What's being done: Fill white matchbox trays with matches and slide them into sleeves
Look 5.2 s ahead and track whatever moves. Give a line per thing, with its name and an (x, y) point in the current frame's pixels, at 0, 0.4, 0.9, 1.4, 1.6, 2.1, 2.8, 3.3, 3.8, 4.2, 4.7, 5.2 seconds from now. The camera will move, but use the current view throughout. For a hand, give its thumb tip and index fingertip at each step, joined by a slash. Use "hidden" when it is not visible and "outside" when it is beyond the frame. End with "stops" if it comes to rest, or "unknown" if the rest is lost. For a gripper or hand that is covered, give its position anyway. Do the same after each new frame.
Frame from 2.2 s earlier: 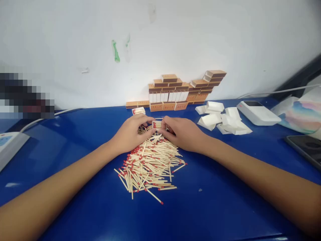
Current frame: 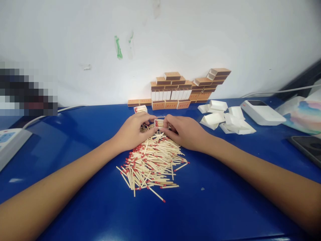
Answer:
white matchbox tray full of matches: (160, 123) (160, 123) (160, 124) (160, 124) (160, 123) (161, 124) (160, 123) (160, 123) (160, 123) (161, 123) (158, 116) (153, 108)
left hand: (157, 128)/(160, 122) (157, 128)/(160, 121) (157, 129)/(160, 121) (157, 129)/(160, 122) (157, 129)/(161, 122) (157, 129)/(160, 122) (157, 129)/(160, 121) (157, 128)/(159, 122) (157, 128)/(160, 122) (157, 128)/(159, 122) (156, 122)/(153, 116) (150, 115)/(149, 107)
right hand: (162, 129)/(167, 129) (163, 130)/(167, 128) (163, 129)/(167, 129) (163, 130)/(167, 128) (163, 130)/(167, 129) (163, 130)/(168, 129) (163, 129)/(167, 129) (162, 129)/(167, 128) (162, 129)/(167, 129) (167, 119)/(171, 121) (170, 132)/(171, 131) (165, 127)/(166, 129)

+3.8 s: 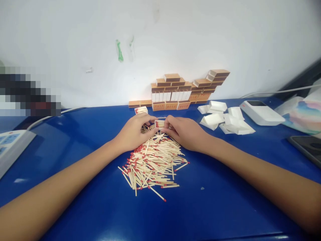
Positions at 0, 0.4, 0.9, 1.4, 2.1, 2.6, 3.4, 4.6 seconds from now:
white matchbox tray full of matches: (160, 124) (162, 124) (158, 117) (153, 110) (153, 109) (154, 111) (165, 123) (163, 120)
red-tipped match: hidden hidden hidden hidden hidden (169, 125) (164, 118) hidden
left hand: (157, 129)/(160, 122) (158, 128)/(160, 122) (156, 123)/(154, 117) (151, 116)/(149, 109) (151, 117)/(150, 110) (152, 118)/(150, 110) (161, 130)/(163, 119) (161, 126)/(161, 116)
right hand: (163, 130)/(167, 129) (168, 120)/(171, 122) (170, 133)/(171, 132) (165, 128)/(166, 129) (163, 127)/(161, 126) (170, 124)/(174, 126) (165, 122)/(169, 122) (173, 118)/(172, 120)

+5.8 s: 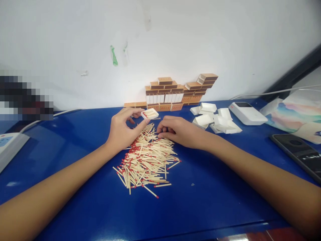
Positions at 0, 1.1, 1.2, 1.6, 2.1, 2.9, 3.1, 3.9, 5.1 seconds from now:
white matchbox tray full of matches: (150, 114) (151, 117) (151, 116) (152, 117) (158, 124) (157, 124) (157, 124) (157, 123) (146, 113)
red-tipped match: hidden (170, 138) (170, 137) (169, 139) (158, 120) hidden hidden hidden hidden
left hand: (148, 120)/(147, 111) (149, 121)/(148, 113) (149, 121)/(148, 113) (150, 122)/(149, 115) (156, 131)/(157, 119) (156, 130)/(158, 120) (156, 129)/(156, 119) (155, 128)/(155, 119) (144, 118)/(142, 110)
right hand: (159, 135)/(160, 135) (176, 140)/(178, 141) (177, 140)/(179, 141) (175, 143)/(178, 143) (167, 122)/(167, 124) (165, 125)/(163, 127) (166, 123)/(165, 125) (165, 122)/(165, 125) (174, 112)/(173, 113)

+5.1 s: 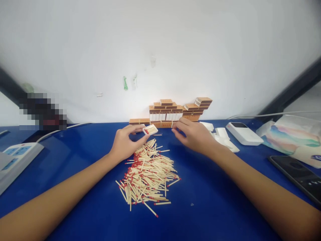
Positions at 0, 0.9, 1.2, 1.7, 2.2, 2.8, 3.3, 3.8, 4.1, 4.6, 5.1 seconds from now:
white matchbox tray full of matches: (150, 130) (153, 133) (152, 131) (139, 125) (138, 123) (131, 127) (131, 128) (130, 127) hidden hidden hidden
white matchbox tray: hidden (201, 137) (201, 137) (201, 137) (201, 137) (201, 137) (201, 137) (197, 133) (158, 133) (143, 127) (146, 131)
red-tipped match: (158, 135) (158, 135) (158, 135) (158, 135) (158, 135) (158, 135) (158, 135) (158, 135) (157, 135) (156, 135) (155, 128)
left hand: (147, 134)/(146, 127) (149, 138)/(149, 130) (148, 138)/(149, 131) (138, 127)/(136, 125) (136, 126)/(135, 123) (128, 126)/(128, 124) (133, 128)/(130, 123) (136, 128)/(137, 126) (150, 139)/(148, 123) (145, 133)/(143, 125) (147, 137)/(146, 128)
right hand: (175, 130)/(175, 130) (203, 121)/(206, 124) (210, 109)/(211, 113) (207, 108)/(208, 112) (180, 127)/(183, 130) (189, 124)/(193, 128) (200, 116)/(205, 119) (195, 130)/(199, 132) (161, 129)/(163, 132) (157, 133)/(159, 133) (156, 128)/(159, 130)

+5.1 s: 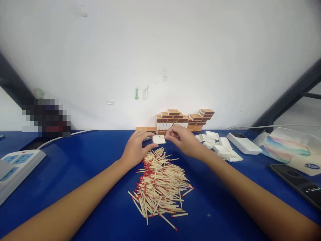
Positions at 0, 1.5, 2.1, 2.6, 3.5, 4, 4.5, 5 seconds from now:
white matchbox tray: (159, 139) (161, 140) (166, 142) (171, 146) (160, 138) (160, 138) (161, 138) (167, 143)
red-tipped match: hidden (167, 157) (176, 136) (169, 145) hidden hidden hidden hidden
red-tipped match: hidden hidden hidden hidden hidden hidden (164, 162) (175, 135)
left hand: (157, 145)/(156, 136) (159, 145)/(157, 136) (163, 149)/(160, 140) (168, 153)/(167, 142) (157, 142)/(156, 135) (157, 142)/(156, 136) (158, 142)/(156, 136) (164, 150)/(162, 140)
right hand: (166, 136)/(168, 138) (172, 156)/(174, 158) (181, 135)/(182, 138) (174, 145)/(173, 147) (161, 160)/(164, 161) (164, 160)/(169, 162) (165, 159)/(169, 161) (179, 137)/(180, 140)

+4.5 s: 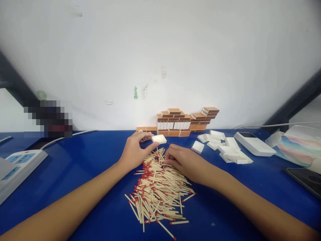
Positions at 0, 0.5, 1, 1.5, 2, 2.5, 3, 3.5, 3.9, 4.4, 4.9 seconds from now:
white matchbox tray: (159, 139) (165, 145) (169, 149) (168, 147) (168, 149) (167, 146) (164, 140) (162, 141) (163, 141) (163, 143) (164, 145)
red-tipped match: (164, 164) (175, 136) (169, 145) hidden hidden hidden hidden hidden hidden hidden hidden
left hand: (157, 144)/(155, 137) (163, 152)/(161, 142) (168, 158)/(167, 144) (167, 157)/(165, 143) (167, 157)/(165, 144) (165, 154)/(164, 142) (163, 147)/(160, 138) (162, 145)/(158, 138) (162, 147)/(159, 138) stops
right hand: (165, 161)/(169, 164) (179, 137)/(181, 141) (173, 144)/(175, 146) (175, 143)/(175, 146) (173, 148)/(173, 150) (172, 147)/(171, 147) (177, 143)/(174, 145) (183, 171)/(184, 167) (176, 166)/(180, 166) (176, 164)/(180, 165) (176, 165)/(179, 168)

